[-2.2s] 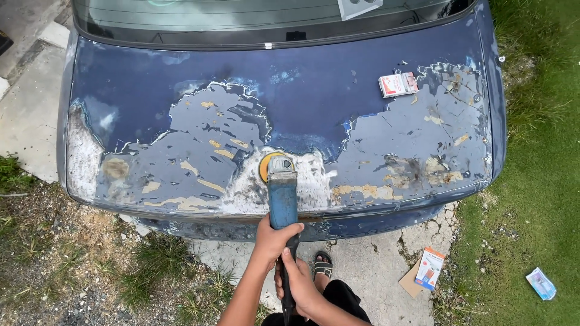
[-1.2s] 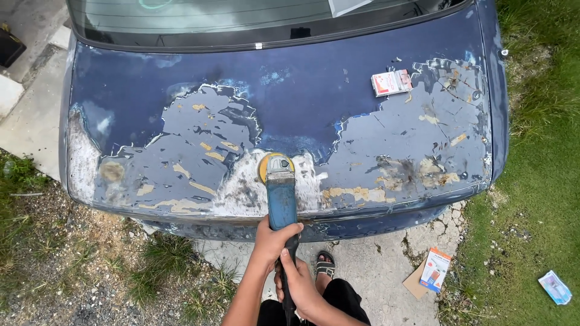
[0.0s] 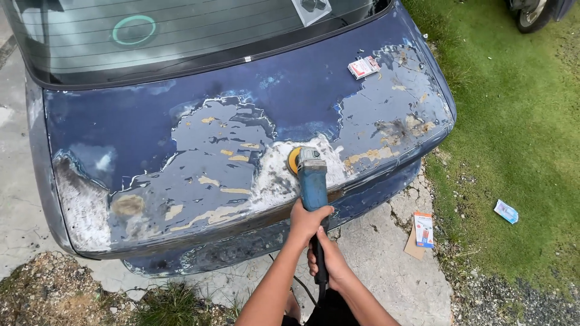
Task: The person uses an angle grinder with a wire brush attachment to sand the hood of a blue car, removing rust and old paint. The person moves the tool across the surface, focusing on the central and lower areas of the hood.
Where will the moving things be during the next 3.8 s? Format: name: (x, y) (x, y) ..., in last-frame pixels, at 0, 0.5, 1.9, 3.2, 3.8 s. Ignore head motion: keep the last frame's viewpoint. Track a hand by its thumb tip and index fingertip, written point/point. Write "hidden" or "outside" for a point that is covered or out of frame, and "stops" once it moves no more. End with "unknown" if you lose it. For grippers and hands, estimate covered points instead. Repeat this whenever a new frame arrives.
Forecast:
blue angle grinder with yellow disc: (314, 190) (279, 220) (313, 200) (315, 200) (286, 222)
left hand: (331, 209)/(316, 202) (303, 233)/(291, 229) (336, 213)/(323, 212) (340, 211)/(327, 211) (315, 228)/(303, 230)
right hand: (317, 227)/(311, 254) (292, 257)/(295, 284) (326, 236)/(328, 258) (330, 252)/(340, 210) (309, 271)/(316, 228)

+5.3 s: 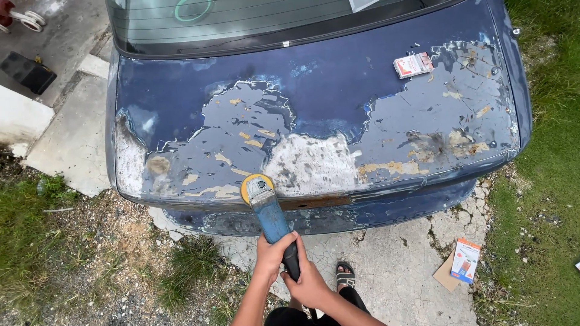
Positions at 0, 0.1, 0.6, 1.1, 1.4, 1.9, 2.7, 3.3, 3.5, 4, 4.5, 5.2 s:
blue angle grinder with yellow disc: (271, 219) (269, 218) (279, 211) (289, 213) (281, 213) (282, 214) (289, 218) (277, 219) (288, 223) (288, 222) (284, 224) (305, 230)
left hand: (296, 234)/(286, 229) (293, 233)/(284, 229) (300, 228)/(291, 223) (310, 232)/(301, 225) (304, 231)/(295, 226) (304, 233)/(293, 225) (308, 237)/(296, 229) (299, 241)/(288, 234) (305, 245)/(294, 237) (306, 244)/(297, 238) (303, 243)/(293, 236) (323, 250)/(313, 242)
right hand: (284, 274)/(301, 232) (282, 273)/(298, 231) (286, 266)/(306, 228) (292, 269)/(314, 231) (287, 269)/(307, 231) (286, 270)/(307, 233) (286, 272)/(311, 238) (277, 278)/(303, 243) (282, 279)/(307, 246) (283, 278)/(310, 246) (282, 279)/(306, 245) (302, 286)/(327, 252)

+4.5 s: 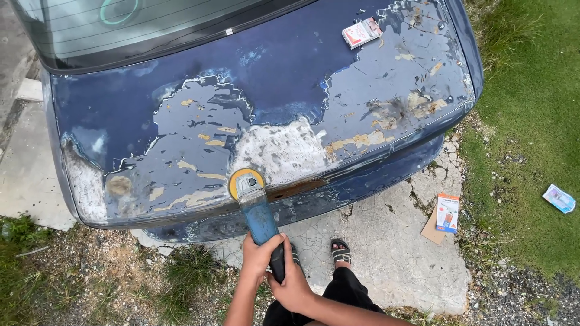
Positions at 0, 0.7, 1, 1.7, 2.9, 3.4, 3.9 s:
blue angle grinder with yellow disc: (259, 219) (282, 221) (287, 219) (306, 223) (308, 226) (266, 237) (296, 223)
left hand: (282, 235)/(271, 229) (302, 237)/(292, 231) (304, 240)/(294, 233) (323, 238)/(309, 228) (324, 244)/(312, 230) (281, 254)/(268, 239) (306, 248)/(296, 232)
right hand: (268, 275)/(286, 235) (290, 276)/(309, 237) (292, 275)/(314, 237) (314, 273)/(331, 238) (314, 268)/(329, 237) (269, 274)/(286, 246) (292, 265)/(297, 266)

